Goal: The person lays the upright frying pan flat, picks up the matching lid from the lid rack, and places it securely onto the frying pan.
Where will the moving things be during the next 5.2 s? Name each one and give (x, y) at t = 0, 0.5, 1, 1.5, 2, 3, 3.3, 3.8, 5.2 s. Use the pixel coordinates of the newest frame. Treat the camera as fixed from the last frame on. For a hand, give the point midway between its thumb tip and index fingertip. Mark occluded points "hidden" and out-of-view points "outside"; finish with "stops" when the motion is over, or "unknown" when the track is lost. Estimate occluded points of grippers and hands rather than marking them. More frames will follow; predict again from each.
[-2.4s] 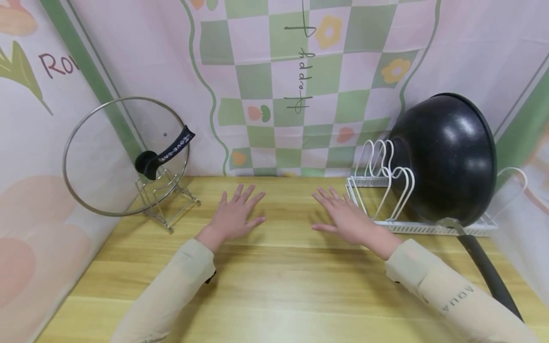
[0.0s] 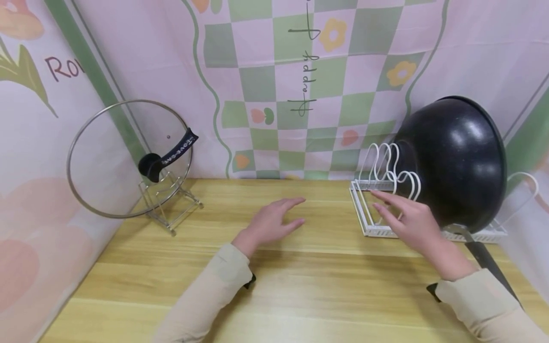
left hand: (316, 209) (324, 209) (336, 210) (349, 211) (357, 213) (377, 214) (384, 216) (390, 214) (394, 219)
right hand: (384, 198) (396, 191) (402, 184) (407, 180) (406, 180) stops

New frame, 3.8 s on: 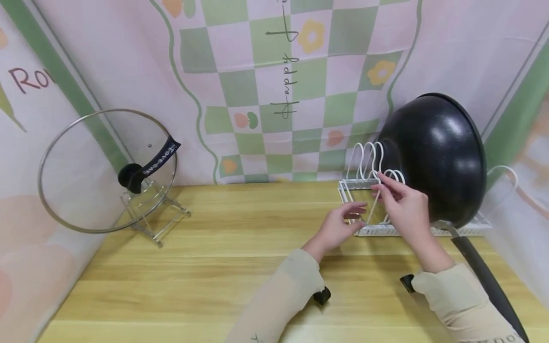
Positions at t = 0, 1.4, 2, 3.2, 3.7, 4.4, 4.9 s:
black frying pan: (436, 164) (436, 164) (431, 164) (427, 167) (424, 166) stops
right hand: (390, 179) (387, 178) (384, 177) (377, 177) (374, 177) stops

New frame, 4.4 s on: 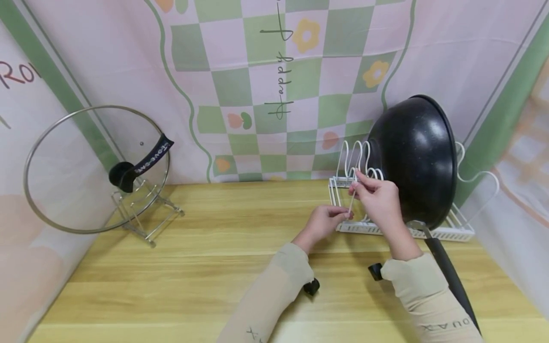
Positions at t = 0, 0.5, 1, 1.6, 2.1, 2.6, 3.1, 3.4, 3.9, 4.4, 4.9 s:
white wire pan rack: (398, 206) (397, 206) (396, 207) (395, 207) (394, 207) (392, 206) (390, 206) (389, 207) (387, 206) stops
black frying pan: (413, 166) (412, 166) (410, 166) (407, 166) (405, 166) (402, 166) (399, 166) (397, 166) (394, 166) (391, 166) (389, 166)
left hand: (362, 214) (361, 213) (358, 213) (355, 212) (353, 212) (351, 211) (348, 210) (346, 210) (345, 209) (342, 209) (339, 208)
right hand: (365, 176) (364, 176) (361, 174) (358, 173) (355, 173) (353, 172) (350, 172) (348, 172) (346, 171) (342, 170) (340, 169)

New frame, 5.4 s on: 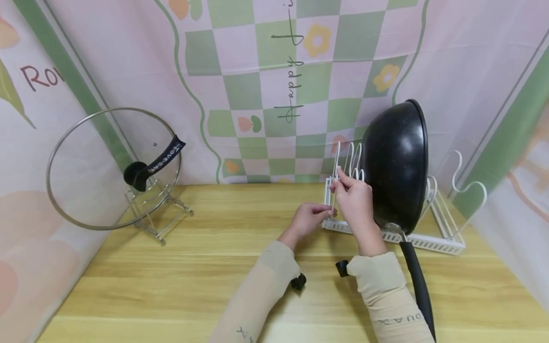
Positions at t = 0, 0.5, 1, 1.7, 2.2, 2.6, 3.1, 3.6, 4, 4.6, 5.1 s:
white wire pan rack: (391, 210) (389, 210) (386, 210) (383, 212) (380, 212) (379, 212) (378, 211) (376, 212) stops
black frying pan: (396, 170) (394, 170) (391, 170) (386, 171) (382, 171) (381, 170) (379, 170) (377, 169) (375, 171) stops
left hand: (345, 210) (343, 210) (340, 209) (336, 208) (334, 206) (332, 206) (331, 205) (329, 204) stops
right hand: (348, 172) (346, 172) (343, 171) (339, 169) (336, 168) (335, 167) (333, 166) (331, 166) stops

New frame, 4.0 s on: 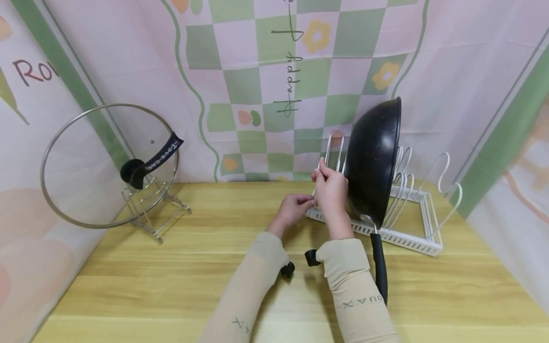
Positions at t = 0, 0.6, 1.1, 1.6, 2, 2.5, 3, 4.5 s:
black frying pan: (374, 167) (372, 166) (371, 166) (369, 167) (367, 167) (366, 166) (365, 168) (362, 168)
left hand: (327, 200) (326, 200) (324, 199) (322, 199) (320, 198) (321, 198) (320, 196) (316, 196)
right hand: (329, 162) (329, 162) (327, 162) (326, 161) (324, 162) (324, 160) (322, 160) (319, 159)

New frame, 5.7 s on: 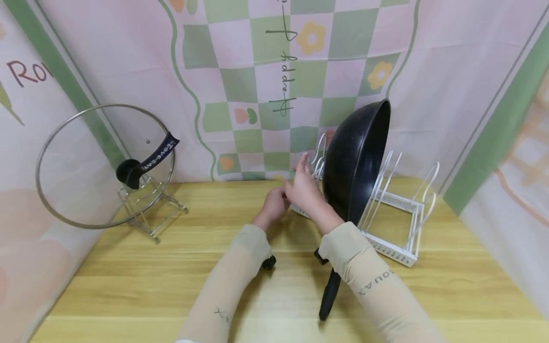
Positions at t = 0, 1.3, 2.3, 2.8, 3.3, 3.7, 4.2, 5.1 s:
left hand: (304, 200) (312, 197) (304, 204) (303, 220) (300, 228) (309, 237) (321, 253) (340, 271)
right hand: (308, 164) (305, 169) (304, 190) (315, 212) (332, 226) (347, 240) (362, 244) (343, 250)

